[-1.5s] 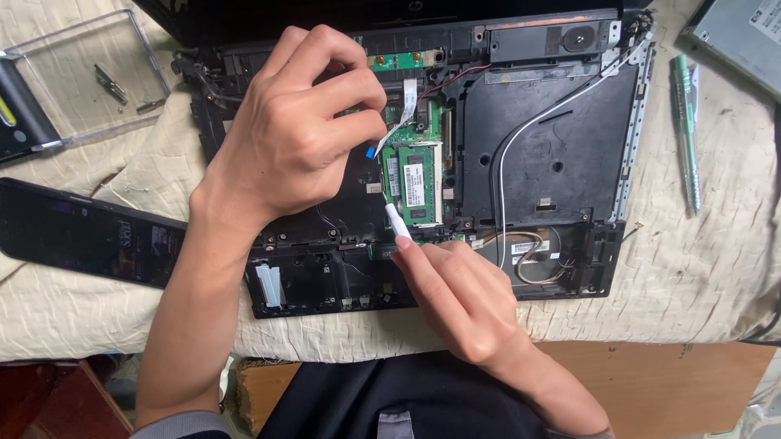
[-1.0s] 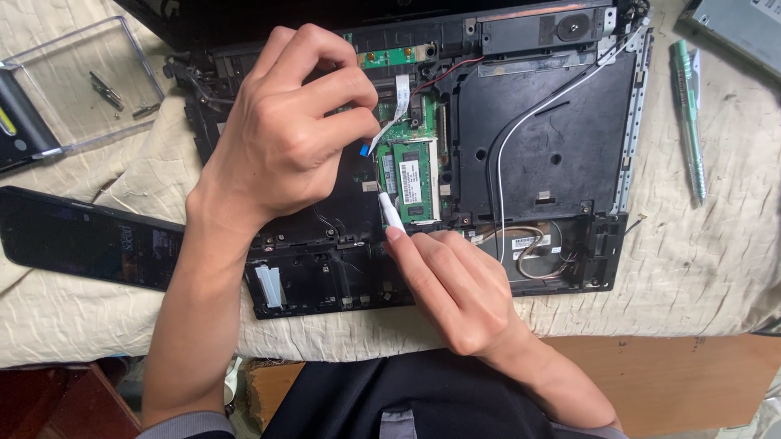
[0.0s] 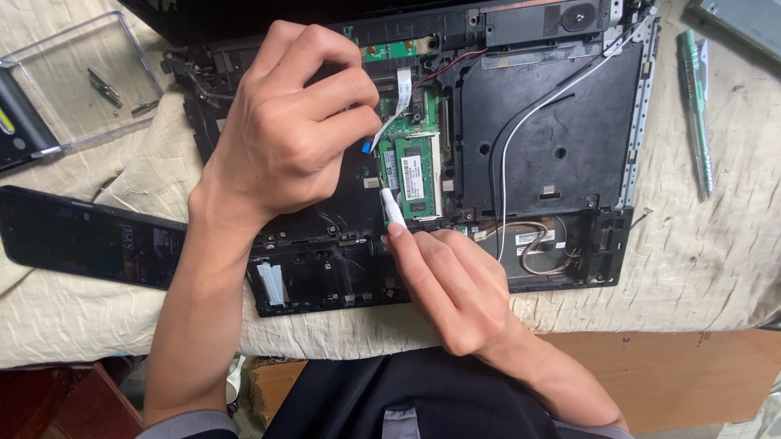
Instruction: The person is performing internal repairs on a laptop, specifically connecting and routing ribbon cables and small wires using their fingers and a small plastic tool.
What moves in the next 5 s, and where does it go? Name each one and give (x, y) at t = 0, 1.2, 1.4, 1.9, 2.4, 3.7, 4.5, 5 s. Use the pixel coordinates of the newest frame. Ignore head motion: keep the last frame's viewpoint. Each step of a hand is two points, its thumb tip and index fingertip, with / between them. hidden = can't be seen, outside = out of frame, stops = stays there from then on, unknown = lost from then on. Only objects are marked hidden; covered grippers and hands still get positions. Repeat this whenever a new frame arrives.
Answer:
white precision screwdriver: (394, 212) (395, 201) (389, 196) (393, 179) (452, 150) (452, 111) (467, 87) (482, 82)
disassembled black laptop: (415, 156) (415, 156) (415, 156) (415, 156) (415, 156) (388, 137) (413, 130) (419, 122)
left hand: (352, 88)/(354, 123) (355, 88)/(354, 126) (352, 88)/(353, 127) (301, 70)/(312, 121) (387, 162)/(335, 118) outside/(80, 39) (169, 5)/(157, 64) (250, 72)/(236, 97)
right hand: (394, 242)/(400, 227) (399, 224)/(400, 211) (394, 220)/(394, 208) (399, 207)/(401, 191) (449, 166)/(457, 145) (447, 99)/(454, 97) (482, 48)/(485, 57) (505, 42)/(495, 51)

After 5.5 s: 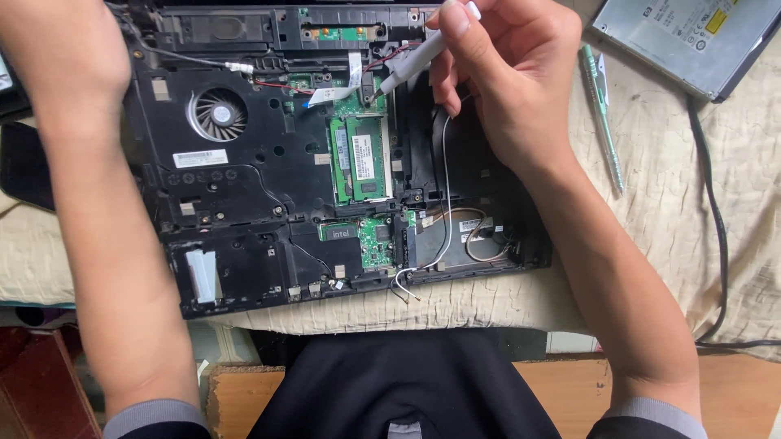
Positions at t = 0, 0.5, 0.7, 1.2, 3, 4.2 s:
white precision screwdriver: (419, 57) (376, 68) (392, 60) (374, 116) hidden hidden
disassembled black laptop: (361, 134) (338, 144) stops
white ribbon cable with blue tip: (342, 91) (342, 91) (311, 104) (276, 60) (276, 74) (278, 108)
left hand: outside (202, 12)/(139, 3) (325, 122)/(294, 102) (274, 40)/(263, 58) (229, 58)/(236, 55) (283, 76)/(245, 93)
right hand: (446, 10)/(429, 30) (379, 45)/(388, 51) (418, 16)/(421, 38) (370, 119)/(341, 107) (340, 98)/(357, 109) (283, 86)/(294, 85)

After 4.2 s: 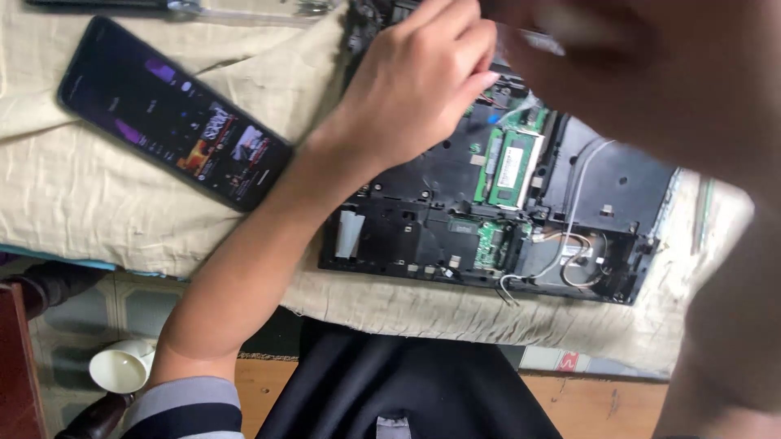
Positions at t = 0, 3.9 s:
right hand: (538, 92)/(553, 95) outside

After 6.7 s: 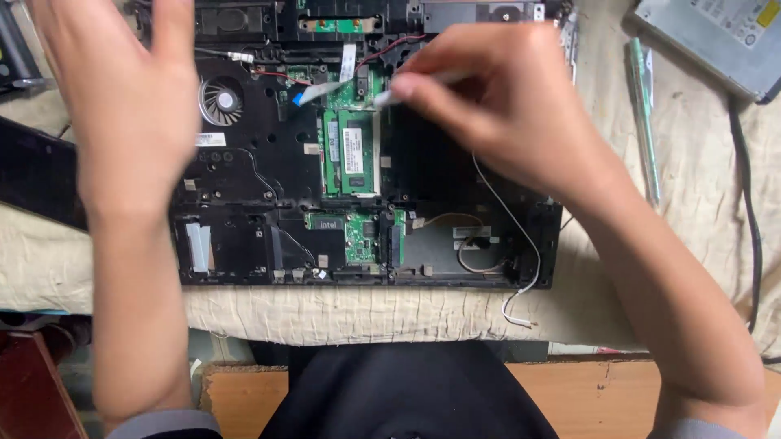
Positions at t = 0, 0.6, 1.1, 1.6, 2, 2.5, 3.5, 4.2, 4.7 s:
white precision screwdriver: (409, 89) (335, 82) (338, 95) (301, 101) (294, 105) (293, 111) (291, 125) (296, 122) (317, 145)
right hand: (392, 83)/(403, 84) (339, 99)/(335, 72) (342, 110)/(342, 84) (311, 119)/(307, 96) (292, 114)/(301, 111) (291, 121)/(295, 118) (273, 134)/(290, 149) (267, 126)/(291, 149) (301, 149)/(309, 197)

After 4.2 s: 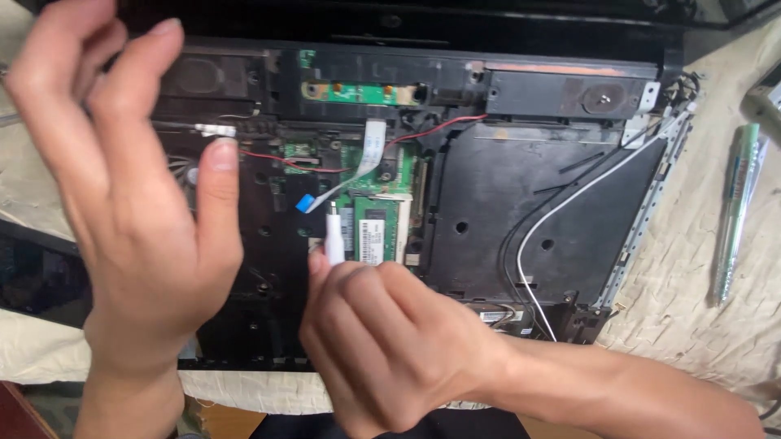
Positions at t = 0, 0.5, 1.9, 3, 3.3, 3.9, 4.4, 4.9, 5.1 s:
white precision screwdriver: (334, 241) (358, 256) (392, 258) (344, 255) (413, 235) (413, 226) (427, 214) (388, 166) (326, 138)
left hand: (213, 130)/(170, 26) (201, 153)/(162, 138) (224, 165)/(232, 167) (201, 162)/(221, 133) (213, 152)/(223, 130) (192, 144)/(217, 115) (194, 143)/(219, 125) (247, 163)/(253, 159) (244, 152)/(253, 154)
right hand: (297, 254)/(329, 279) (342, 278)/(349, 328) (388, 287)/(377, 269) (341, 278)/(343, 267) (394, 236)/(396, 215) (400, 241)/(401, 202) (412, 217)/(419, 180) (361, 187)/(380, 140) (295, 162)/(317, 134)

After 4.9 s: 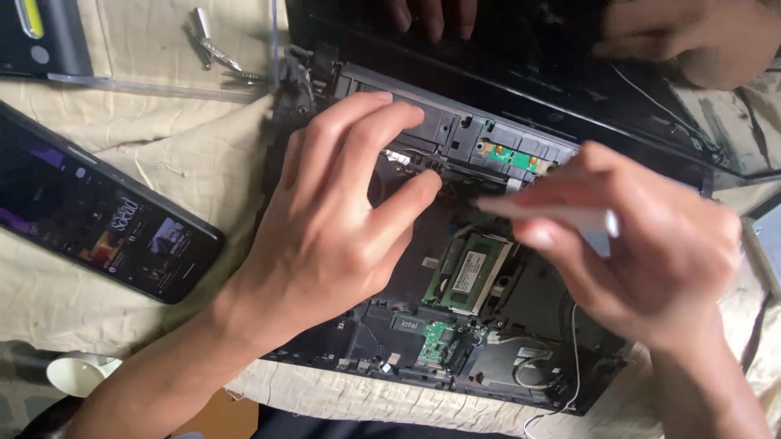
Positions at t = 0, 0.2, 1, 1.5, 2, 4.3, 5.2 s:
white precision screwdriver: (543, 213) (500, 182) (739, 264) (520, 236) (504, 200) hidden (589, 301)
left hand: (402, 181)/(419, 181) (412, 174)/(421, 177) (444, 209)/(434, 186) (443, 200)/(430, 211) (436, 202)/(428, 198) (442, 233)/(449, 224) (447, 222)/(447, 213)
right hand: (525, 225)/(529, 192) (469, 194)/(487, 177) (522, 228)/(534, 238) (489, 229)/(495, 247) (495, 211)/(533, 247) unknown

